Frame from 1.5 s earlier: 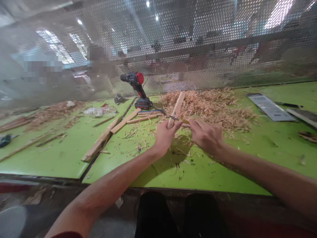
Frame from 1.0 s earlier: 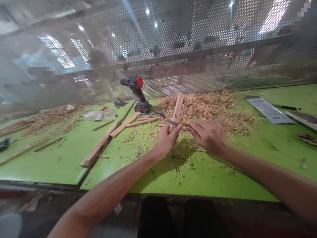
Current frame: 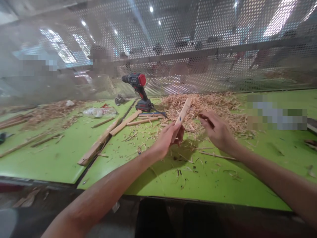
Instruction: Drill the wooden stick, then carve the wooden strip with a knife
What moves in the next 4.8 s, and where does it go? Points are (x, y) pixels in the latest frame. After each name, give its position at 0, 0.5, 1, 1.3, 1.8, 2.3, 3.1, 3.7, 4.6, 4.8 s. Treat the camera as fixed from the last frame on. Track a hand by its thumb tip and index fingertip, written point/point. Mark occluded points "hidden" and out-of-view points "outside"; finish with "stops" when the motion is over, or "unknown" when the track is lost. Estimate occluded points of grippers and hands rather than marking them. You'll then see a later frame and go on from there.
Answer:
short flat wooden strip: (181, 117) (180, 120) (178, 124) (180, 122) (181, 118) (179, 120) (181, 121) (179, 119) stops
small carving knife: (201, 115) (200, 111) (202, 111) (193, 122) (187, 129) stops
left hand: (180, 124)/(183, 130) (176, 125)/(181, 130) (180, 130)/(183, 127) (182, 134)/(183, 131) (189, 129)/(182, 132) (188, 130)/(175, 137) (189, 129)/(175, 137) (189, 130)/(177, 136) stops
right hand: (201, 120)/(196, 116) (202, 119)/(198, 114) (200, 118)/(198, 117) (194, 126)/(189, 125) (192, 131)/(188, 129) (190, 131)/(186, 129) (194, 131)/(188, 125) stops

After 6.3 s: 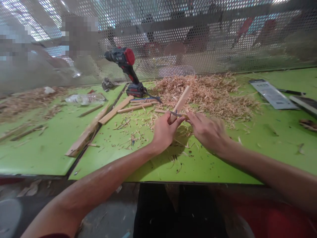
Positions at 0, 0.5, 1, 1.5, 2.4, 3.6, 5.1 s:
left hand: (185, 115)/(171, 124) (187, 115)/(177, 123) (187, 112)/(176, 121) (187, 110)/(172, 122) (189, 113)/(176, 124) (187, 110)/(174, 123) (188, 113)/(178, 123)
right hand: (192, 119)/(187, 114) (193, 118)/(188, 114) (194, 116)/(188, 110) (191, 114)/(188, 108) (193, 117)/(189, 110) (192, 114)/(189, 106) (192, 116)/(187, 109)

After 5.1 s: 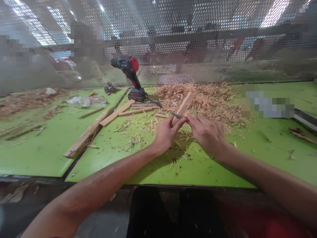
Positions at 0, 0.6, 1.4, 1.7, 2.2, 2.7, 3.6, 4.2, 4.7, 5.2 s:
short flat wooden strip: (182, 109) (182, 110) (175, 111) (178, 110) (167, 110) (178, 121) (180, 117) (177, 111) (162, 107) (170, 107)
small carving knife: (184, 118) (185, 118) (196, 105) (196, 107) (196, 113) (207, 109) (188, 120) (183, 115) (170, 110) (169, 108)
left hand: (187, 118)/(178, 128) (188, 118)/(176, 129) (178, 115)/(180, 121) (177, 118)/(180, 122) (178, 116)/(175, 112) (185, 126)/(187, 118) (186, 124)/(187, 122) (186, 118)/(175, 124) (172, 112)/(163, 116) (178, 112)/(167, 118)
right hand: (191, 122)/(186, 115) (193, 121)/(188, 114) (197, 112)/(196, 119) (196, 114)/(191, 119) (193, 117)/(193, 121) (200, 112)/(198, 116) (189, 120)/(184, 118) (189, 115)/(187, 118) (171, 108)/(174, 108) unknown

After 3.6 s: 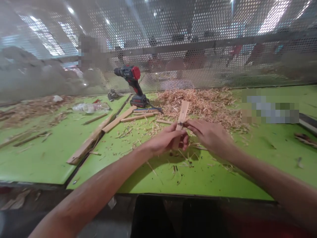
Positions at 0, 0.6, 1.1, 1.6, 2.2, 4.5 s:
short flat wooden strip: (181, 122) (178, 117) (163, 113) (170, 112) (161, 109) (153, 107)
small carving knife: (189, 126) (184, 120) (171, 115) (170, 113) (168, 111) (161, 105)
left hand: (187, 130)/(188, 128) (186, 124)/(175, 130) (173, 118)/(164, 122) (179, 118)/(168, 124) (173, 113)/(164, 120) (161, 106)/(156, 111)
right hand: (190, 126)/(185, 123) (190, 120)/(188, 123) (172, 113)/(175, 114) unknown

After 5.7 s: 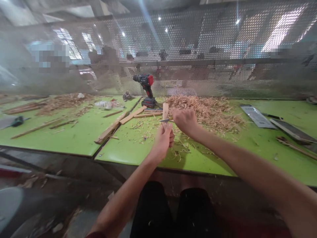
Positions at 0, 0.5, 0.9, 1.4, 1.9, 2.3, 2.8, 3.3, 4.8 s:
short flat wooden strip: (165, 117) (161, 121) (161, 125) (159, 127) (164, 128) (164, 129) (164, 129) (165, 130) (149, 128)
small carving knife: (171, 119) (170, 111) (175, 117) (166, 134) (173, 137) (172, 137) (173, 139) (173, 139) (155, 129)
left hand: (175, 122)/(167, 131) (175, 126)/(166, 135) (174, 130)/(165, 140) (173, 134)/(163, 143) (174, 137)/(167, 146) (174, 137)/(168, 144) (175, 137)/(168, 145) (175, 138)/(169, 146) (165, 135)/(153, 143)
right hand: (176, 112)/(177, 116) (175, 112)/(177, 110) (177, 113)/(177, 118) (172, 128)/(169, 132) (173, 130)/(173, 134) (174, 131)/(173, 135) (174, 132)/(174, 136) (174, 134)/(173, 137) (162, 121)/(160, 126)

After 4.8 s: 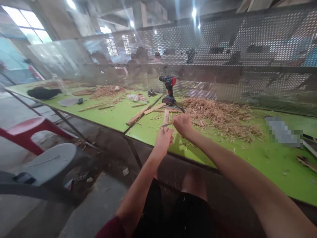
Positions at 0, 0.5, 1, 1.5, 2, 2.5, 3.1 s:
short flat wooden strip: (166, 120) (160, 120) (157, 131) (166, 127) (166, 129) (159, 135) (155, 137)
small carving knife: (170, 124) (167, 120) (170, 125) (172, 130) (175, 126) (178, 122) (169, 134)
left hand: (177, 128)/(167, 132) (172, 129)/(160, 131) (171, 142)/(158, 143) (177, 141)/(166, 143) (178, 141)/(167, 143) (175, 150)/(161, 151) (158, 143)/(153, 154)
right hand: (177, 118)/(174, 122) (169, 116)/(170, 114) (193, 112)/(197, 107) (178, 129)/(178, 132) unknown

